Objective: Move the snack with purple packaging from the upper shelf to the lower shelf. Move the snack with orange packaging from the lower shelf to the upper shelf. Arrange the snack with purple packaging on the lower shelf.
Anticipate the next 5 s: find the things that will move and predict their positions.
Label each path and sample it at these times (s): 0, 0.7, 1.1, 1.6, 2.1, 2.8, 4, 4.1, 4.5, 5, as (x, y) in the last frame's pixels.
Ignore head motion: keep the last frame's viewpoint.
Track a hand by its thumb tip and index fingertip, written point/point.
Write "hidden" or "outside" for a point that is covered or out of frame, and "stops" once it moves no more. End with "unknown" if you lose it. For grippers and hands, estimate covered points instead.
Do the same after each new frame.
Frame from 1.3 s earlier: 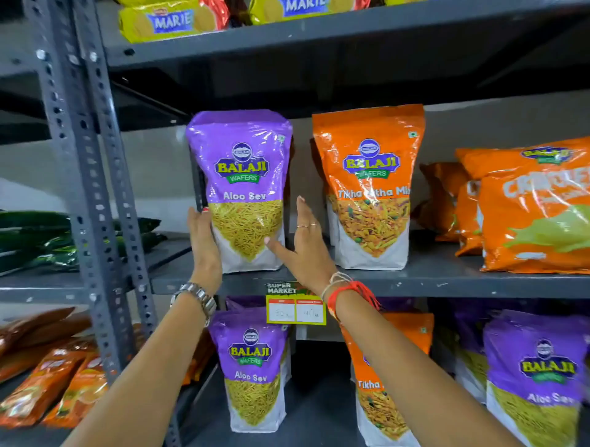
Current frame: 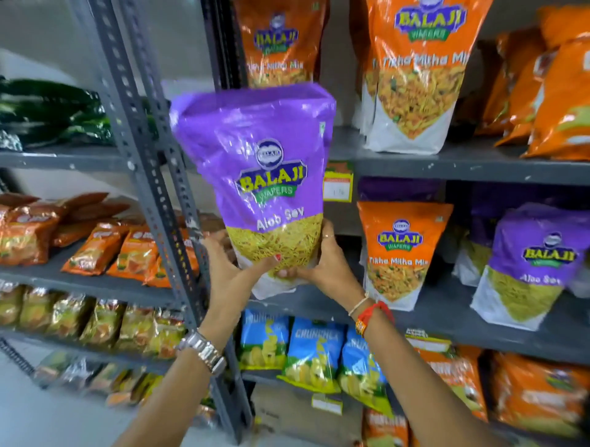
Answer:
purple Aloo Sev snack bag: (263, 189) (317, 247) (321, 245) (321, 250) (321, 250) (321, 250) (321, 250) (321, 250) (321, 250) (319, 245)
orange Tikha Mitha Mix snack bag: (400, 253) (400, 253) (400, 253) (397, 246) (412, 258) (369, 116) (273, 52) (273, 56) (280, 108) (280, 108)
left hand: (278, 259)/(241, 232) (325, 286)/(297, 268) (326, 283)/(293, 264) (391, 277)/(372, 262) (398, 294)/(386, 276) (342, 182)/(337, 162) (262, 94)/(257, 88) (255, 96)/(243, 87) (269, 232)/(265, 223) (304, 266)/(292, 267)
right hand: (280, 275)/(306, 223) (324, 298)/(340, 266) (331, 291)/(353, 264) (392, 277)/(417, 269) (408, 293)/(426, 283) (364, 204)/(395, 179) (281, 112)/(303, 96) (289, 110)/(318, 89) (366, 235)/(369, 230) (336, 269)/(341, 262)

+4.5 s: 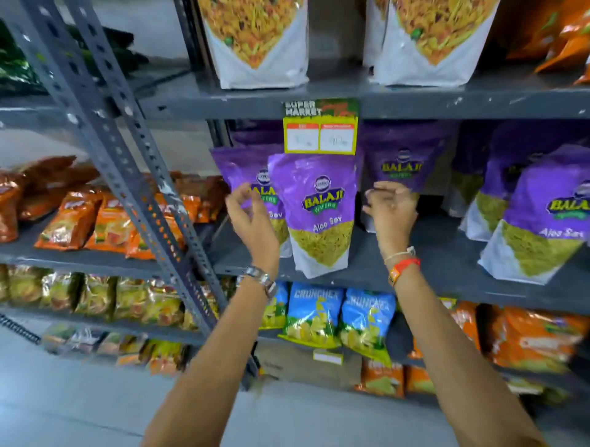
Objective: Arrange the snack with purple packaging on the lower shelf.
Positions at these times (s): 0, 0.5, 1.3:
purple Aloo Sev snack bag: (319, 212) (315, 206) (403, 198)
left hand: (257, 196)/(251, 185) (300, 231)/(286, 231) (378, 219)/(376, 220)
right hand: (370, 193)/(374, 187) (335, 232)/(341, 224) (407, 224)/(416, 228)

